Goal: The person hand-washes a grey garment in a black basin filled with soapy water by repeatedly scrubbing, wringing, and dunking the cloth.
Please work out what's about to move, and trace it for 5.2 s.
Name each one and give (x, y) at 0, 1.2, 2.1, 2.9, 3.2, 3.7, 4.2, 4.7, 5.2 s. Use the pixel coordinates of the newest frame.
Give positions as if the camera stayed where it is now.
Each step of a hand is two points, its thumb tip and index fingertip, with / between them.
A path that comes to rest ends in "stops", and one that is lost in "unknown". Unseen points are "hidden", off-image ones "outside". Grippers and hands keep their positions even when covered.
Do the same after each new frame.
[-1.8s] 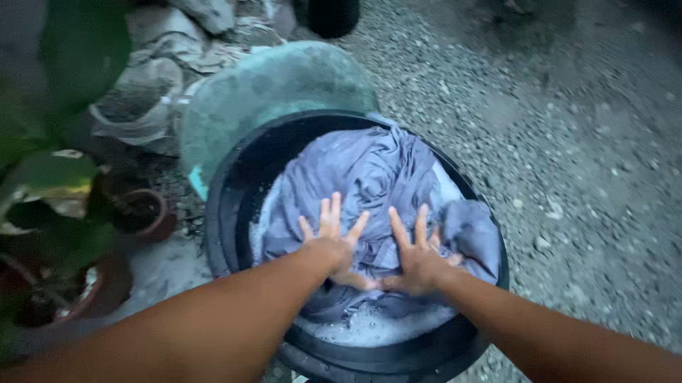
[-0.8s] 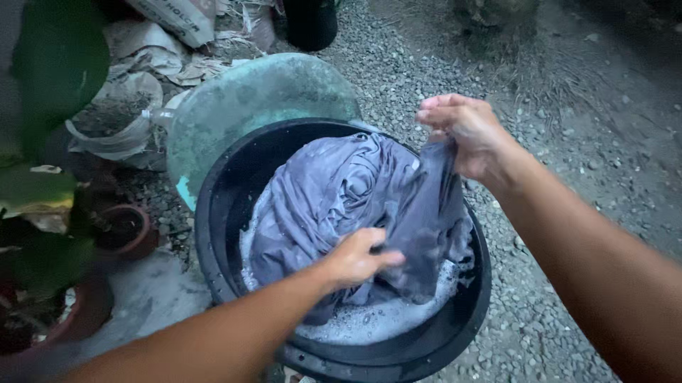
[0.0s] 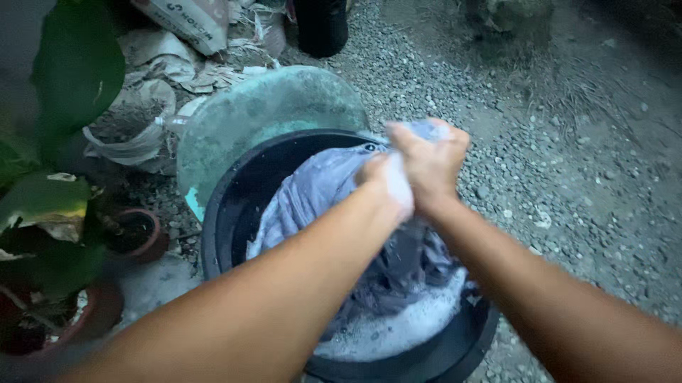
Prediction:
grey garment: (389, 239) (369, 231) (377, 245) (375, 245) (370, 249) (370, 232) (372, 222) stops
left hand: (389, 145)/(398, 155) (372, 161)/(384, 175) (385, 159)/(392, 174) (385, 172)/(399, 182) (381, 158)/(394, 179) (322, 147)/(374, 182) (314, 138)/(317, 146) (332, 179)/(290, 124) (328, 126)/(366, 142)
right hand: (395, 130)/(401, 141) (361, 173)/(368, 184) (374, 167)/(384, 178) (372, 169)/(384, 176) (374, 170)/(387, 179) (412, 167)/(421, 156) (447, 152)/(436, 163) (460, 166)/(432, 163) (436, 164)/(412, 152)

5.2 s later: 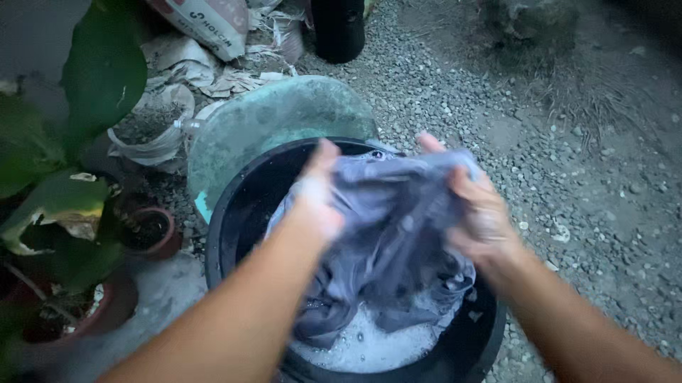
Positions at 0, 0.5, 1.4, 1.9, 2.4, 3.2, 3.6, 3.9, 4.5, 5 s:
grey garment: (378, 236) (389, 251) (386, 256) (381, 261) (365, 247) (372, 250) (372, 244) (367, 241) (380, 251) (381, 254)
left hand: (336, 137)/(373, 152) (414, 179)/(418, 199) (410, 179)/(423, 196) (408, 187)/(419, 203) (297, 182)/(300, 194) (260, 219)/(272, 231) (382, 266)/(370, 243) (270, 153)/(290, 151) (392, 192)/(383, 191) (391, 181)/(383, 183)
right hand: (439, 178)/(418, 164) (410, 180)/(411, 190) (395, 178)/(405, 191) (385, 182)/(393, 194) (415, 184)/(408, 190) (474, 220)/(460, 217) (452, 168)/(432, 173) (433, 214)/(413, 191) (395, 172)/(404, 184) (382, 182)/(401, 177)

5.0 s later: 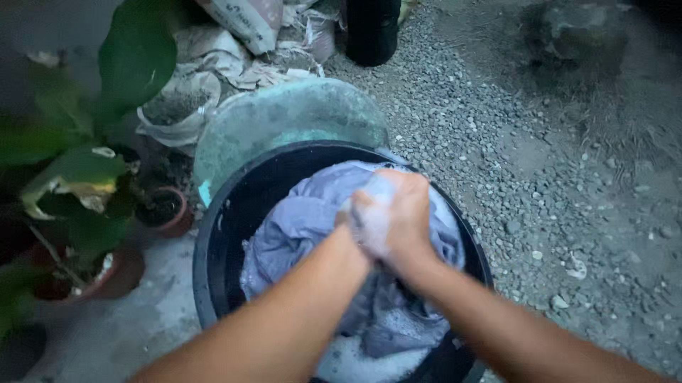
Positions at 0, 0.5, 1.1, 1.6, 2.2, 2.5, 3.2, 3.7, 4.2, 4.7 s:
grey garment: (368, 266) (366, 266) (375, 262) (381, 263) (383, 263) (382, 263) (375, 257) (332, 268) (361, 277) (360, 269)
left hand: (390, 192)/(384, 192) (390, 189)/(384, 189) (374, 169)/(373, 172) (379, 172)/(378, 173) (383, 175)/(380, 176) (378, 184)/(377, 184) (369, 255)/(345, 205) (306, 306)/(307, 261) (361, 225)/(355, 208) (365, 295)/(357, 292)
right hand: (373, 194)/(394, 191) (365, 196)/(382, 198) (374, 206)/(383, 184) (388, 221)/(378, 185) (377, 212)/(394, 184) (381, 223)/(377, 190) (410, 232)/(425, 191) (342, 330)/(335, 301) (389, 245)/(377, 255) (326, 219)/(330, 211)

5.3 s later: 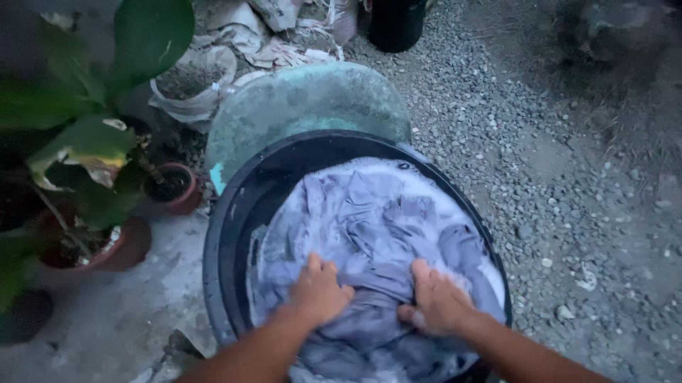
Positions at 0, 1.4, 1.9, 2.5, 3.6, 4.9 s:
grey garment: (375, 271) (392, 280) (400, 276) (407, 276) (394, 275) (384, 275)
left hand: (350, 288)/(331, 267) (388, 194)/(401, 197) (396, 176)/(408, 178) (403, 181)/(415, 184) (408, 164)/(422, 166) (399, 156)/(411, 162)
right hand: (403, 313)/(418, 275) (388, 186)/(398, 188) (395, 165)/(406, 165) (410, 166)/(423, 170) (414, 149)/(429, 149) (378, 158)/(392, 162)

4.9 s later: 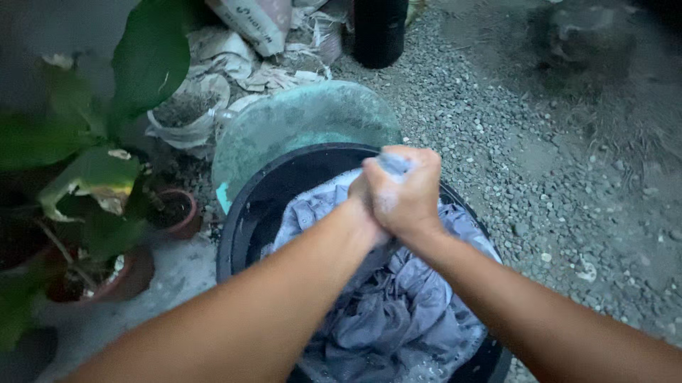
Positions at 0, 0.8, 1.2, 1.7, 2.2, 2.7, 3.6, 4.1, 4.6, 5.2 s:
grey garment: (392, 274) (384, 273) (385, 274) (394, 266) (378, 262) (391, 266) (378, 283) (367, 284) stops
left hand: (397, 162)/(408, 167) (401, 189)/(412, 192) (382, 205)/(393, 208) (361, 296)/(357, 268) (283, 170)/(327, 169) (368, 179)/(399, 187) (371, 172)/(402, 176) (381, 176)/(408, 182) (383, 171)/(406, 176) (401, 197)/(415, 201)
right hand: (379, 164)/(392, 167) (385, 180)/(395, 185) (407, 201)/(420, 198) (422, 193)/(407, 179) (387, 198)/(369, 187) (376, 183)/(378, 195) (340, 182)/(359, 204) (371, 190)/(383, 205) (367, 186)/(377, 203) (395, 195)/(400, 207)

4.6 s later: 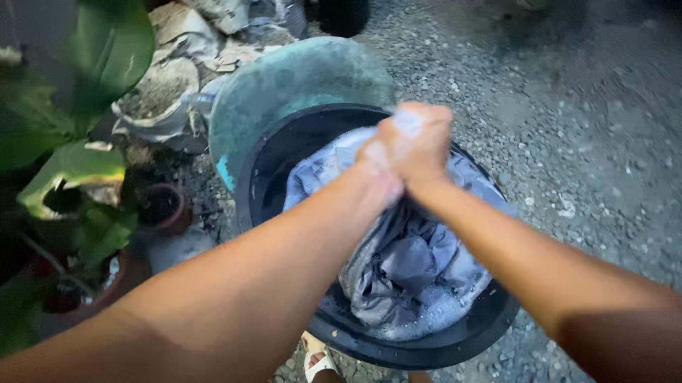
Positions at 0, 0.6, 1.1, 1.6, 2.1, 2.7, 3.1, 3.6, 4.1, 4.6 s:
grey garment: (400, 229) (399, 230) (400, 231) (400, 230) (392, 223) (392, 227) (391, 226) (390, 214) (389, 204) (401, 180)
left hand: (397, 116)/(416, 121) (417, 139)/(428, 145) (428, 158)/(435, 164) (372, 243)/(360, 207) (358, 248)/(350, 243) (365, 181)/(365, 184) (363, 269)/(375, 229) (347, 156)/(352, 153) (382, 239)/(369, 217) (370, 91)/(375, 103)
right hand: (389, 127)/(401, 143) (414, 135)/(420, 146) (412, 146)/(425, 162) (421, 231)/(419, 226) (413, 269)/(416, 244) (433, 214)/(430, 198) (426, 304)/(429, 290) (440, 187)/(425, 191) (429, 188)/(436, 154) (437, 227)/(428, 183)

